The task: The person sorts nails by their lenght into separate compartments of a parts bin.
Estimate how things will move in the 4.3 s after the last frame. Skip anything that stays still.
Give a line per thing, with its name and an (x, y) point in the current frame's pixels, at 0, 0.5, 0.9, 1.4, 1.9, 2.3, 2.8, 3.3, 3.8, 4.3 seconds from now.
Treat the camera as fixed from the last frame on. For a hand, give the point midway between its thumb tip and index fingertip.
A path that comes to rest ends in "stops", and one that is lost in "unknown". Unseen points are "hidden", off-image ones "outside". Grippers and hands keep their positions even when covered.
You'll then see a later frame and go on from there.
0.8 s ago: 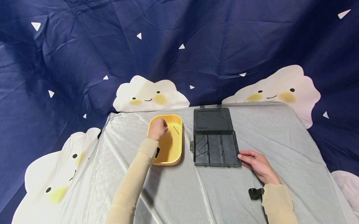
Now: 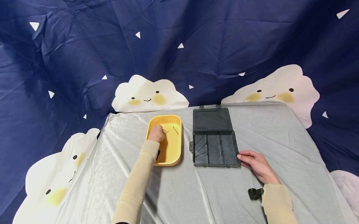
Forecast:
long thin silver nail: (166, 132) (166, 136) (167, 136) (166, 136) (168, 135) (170, 133) (174, 128) (179, 126) (185, 127) (193, 136)
left hand: (166, 135) (168, 138) (170, 141) (170, 141) (172, 141) (174, 137) (177, 131) (183, 129) (190, 131) (196, 139)

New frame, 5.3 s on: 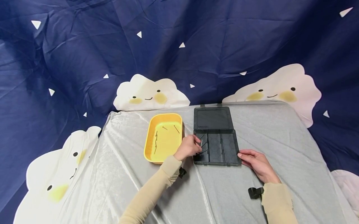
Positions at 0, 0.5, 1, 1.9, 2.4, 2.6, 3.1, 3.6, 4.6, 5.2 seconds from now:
left hand: (204, 147) (203, 146) (198, 143) (177, 123) (180, 129) (179, 130) (180, 132) (178, 134) (176, 139) (176, 134)

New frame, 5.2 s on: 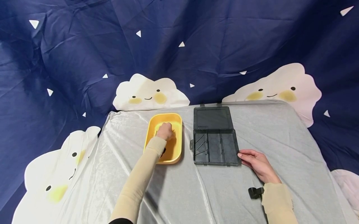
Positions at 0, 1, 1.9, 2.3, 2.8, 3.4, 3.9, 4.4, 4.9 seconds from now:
long dark steel nail: (173, 131) (171, 126) (178, 124) (185, 126) (190, 126) (197, 133) (197, 137) (199, 143) (200, 147)
left hand: (176, 134) (177, 131) (183, 124) (188, 127) (195, 129) (201, 133) (202, 138) (202, 145) (203, 147)

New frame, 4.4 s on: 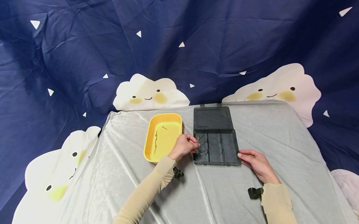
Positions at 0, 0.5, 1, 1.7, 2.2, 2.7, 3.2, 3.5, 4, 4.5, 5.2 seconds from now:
long dark steel nail: (199, 142) (200, 147) (201, 149) stops
left hand: (202, 145) (203, 147) (203, 148) (203, 147) (193, 143) (171, 143) (161, 149) stops

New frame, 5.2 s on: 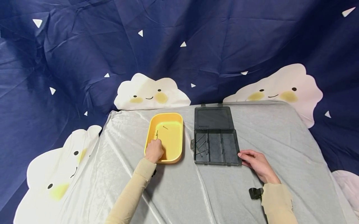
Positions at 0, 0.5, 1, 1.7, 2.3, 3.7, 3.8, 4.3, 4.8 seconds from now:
medium steel nail: hidden hidden (169, 144) (176, 141) (182, 135) (202, 133) (203, 134) (209, 137) (211, 141)
left hand: (164, 149) (167, 148) (173, 146) (180, 140) (186, 135) (206, 132) (208, 132) (212, 134) (214, 136)

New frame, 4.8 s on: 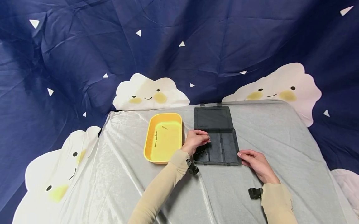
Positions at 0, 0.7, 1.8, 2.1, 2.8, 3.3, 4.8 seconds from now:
medium steel nail: (210, 141) (218, 143) stops
left hand: (213, 136) (212, 136) (200, 133) (190, 135) (168, 140) (163, 145) (163, 147)

